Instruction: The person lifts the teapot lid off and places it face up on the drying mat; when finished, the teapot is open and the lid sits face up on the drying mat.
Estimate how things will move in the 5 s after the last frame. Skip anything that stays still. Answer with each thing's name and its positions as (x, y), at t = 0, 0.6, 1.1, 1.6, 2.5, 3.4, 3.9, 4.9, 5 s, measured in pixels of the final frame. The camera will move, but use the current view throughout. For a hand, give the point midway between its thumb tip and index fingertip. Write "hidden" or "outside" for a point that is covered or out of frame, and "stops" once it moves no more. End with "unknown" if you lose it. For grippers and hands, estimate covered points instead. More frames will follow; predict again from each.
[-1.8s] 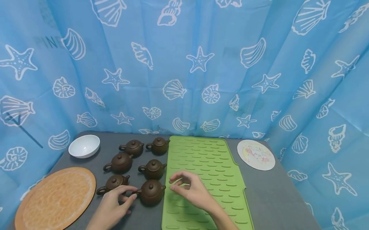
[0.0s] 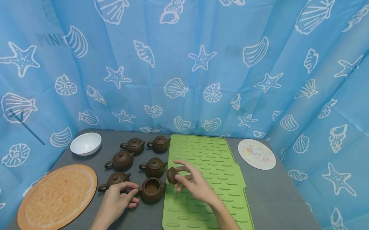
brown clay teapot lid: (172, 176) (184, 178) (185, 183) (186, 183) (184, 184) stops
brown clay teapot lid: (155, 164) (155, 164) (155, 164) (155, 164) (155, 164) (153, 164) (154, 164) (191, 166) (194, 169)
left hand: (141, 189) (141, 189) (141, 189) (141, 189) (145, 173) (147, 164) stops
right hand: (177, 169) (185, 177) (187, 181) (186, 182) (178, 171) (156, 161) (157, 161) (196, 161) (198, 165)

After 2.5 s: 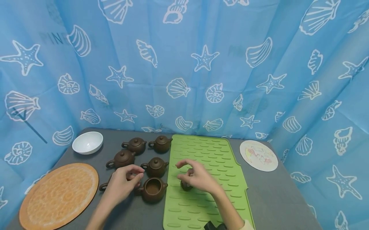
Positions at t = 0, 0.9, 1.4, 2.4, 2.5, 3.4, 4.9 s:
brown clay teapot lid: (156, 164) (155, 164) (155, 163) (193, 167) (196, 169) (203, 185) (204, 185)
left hand: (147, 173) (148, 164) (148, 165) (147, 166) (147, 166) (147, 165) (154, 150)
right hand: (179, 172) (158, 161) (158, 161) (198, 162) (200, 166) (206, 184) (185, 154)

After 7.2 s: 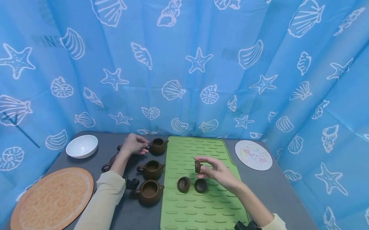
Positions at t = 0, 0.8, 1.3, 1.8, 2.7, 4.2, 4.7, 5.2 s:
brown clay teapot lid: (198, 167) (217, 187) stops
brown clay teapot lid: (132, 145) (132, 145) (132, 145) (132, 145) (132, 145) (129, 146) (129, 144) (146, 144)
left hand: (151, 143) (151, 144) (149, 144) (138, 143) (121, 147) stops
right hand: (201, 163) (219, 186) (216, 186) (214, 178) (178, 158) (134, 144) (133, 142) (150, 142)

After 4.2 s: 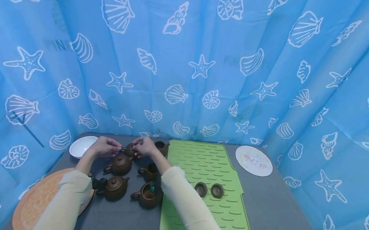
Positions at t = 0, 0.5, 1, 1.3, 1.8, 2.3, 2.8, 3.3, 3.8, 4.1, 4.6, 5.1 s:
brown clay teapot lid: (131, 148) (132, 146) (149, 146) (165, 152) (181, 164) (183, 169) (178, 174) stops
left hand: (124, 148) (124, 148) (123, 148) (123, 148) (124, 148) (124, 149) (123, 149) (121, 149) (118, 152) (114, 157) (111, 165) (110, 166)
right hand: (137, 146) (136, 144) (152, 144) (168, 148) (180, 164) (185, 168) (181, 174) (180, 172) (178, 166) (171, 162) (147, 160) (127, 158)

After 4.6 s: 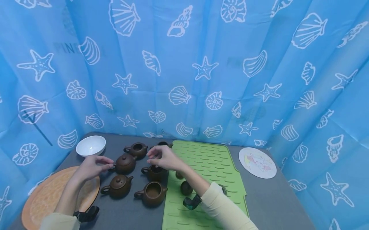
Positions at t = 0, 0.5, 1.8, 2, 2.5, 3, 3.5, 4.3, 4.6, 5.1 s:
brown clay teapot lid: (125, 160) (125, 160) (132, 160) (144, 160) (178, 162) (193, 164) (196, 172) stops
left hand: (116, 164) (115, 165) (115, 165) (115, 165) (115, 165) (115, 165) (115, 165) (114, 165) (112, 167) (109, 175)
right hand: (151, 160) (131, 157) (137, 158) (149, 158) (182, 155) (194, 164) (200, 171) (199, 172) (201, 167) (189, 166)

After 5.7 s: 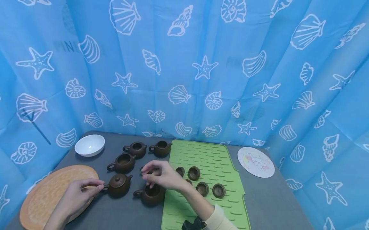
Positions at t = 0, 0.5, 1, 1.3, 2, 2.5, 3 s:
brown clay teapot lid: (118, 181) (116, 181) (117, 180) (127, 176) (186, 164) (207, 168) (210, 174)
right hand: (146, 175) (120, 180) (120, 179) (133, 176) (188, 159) (209, 166) (212, 173)

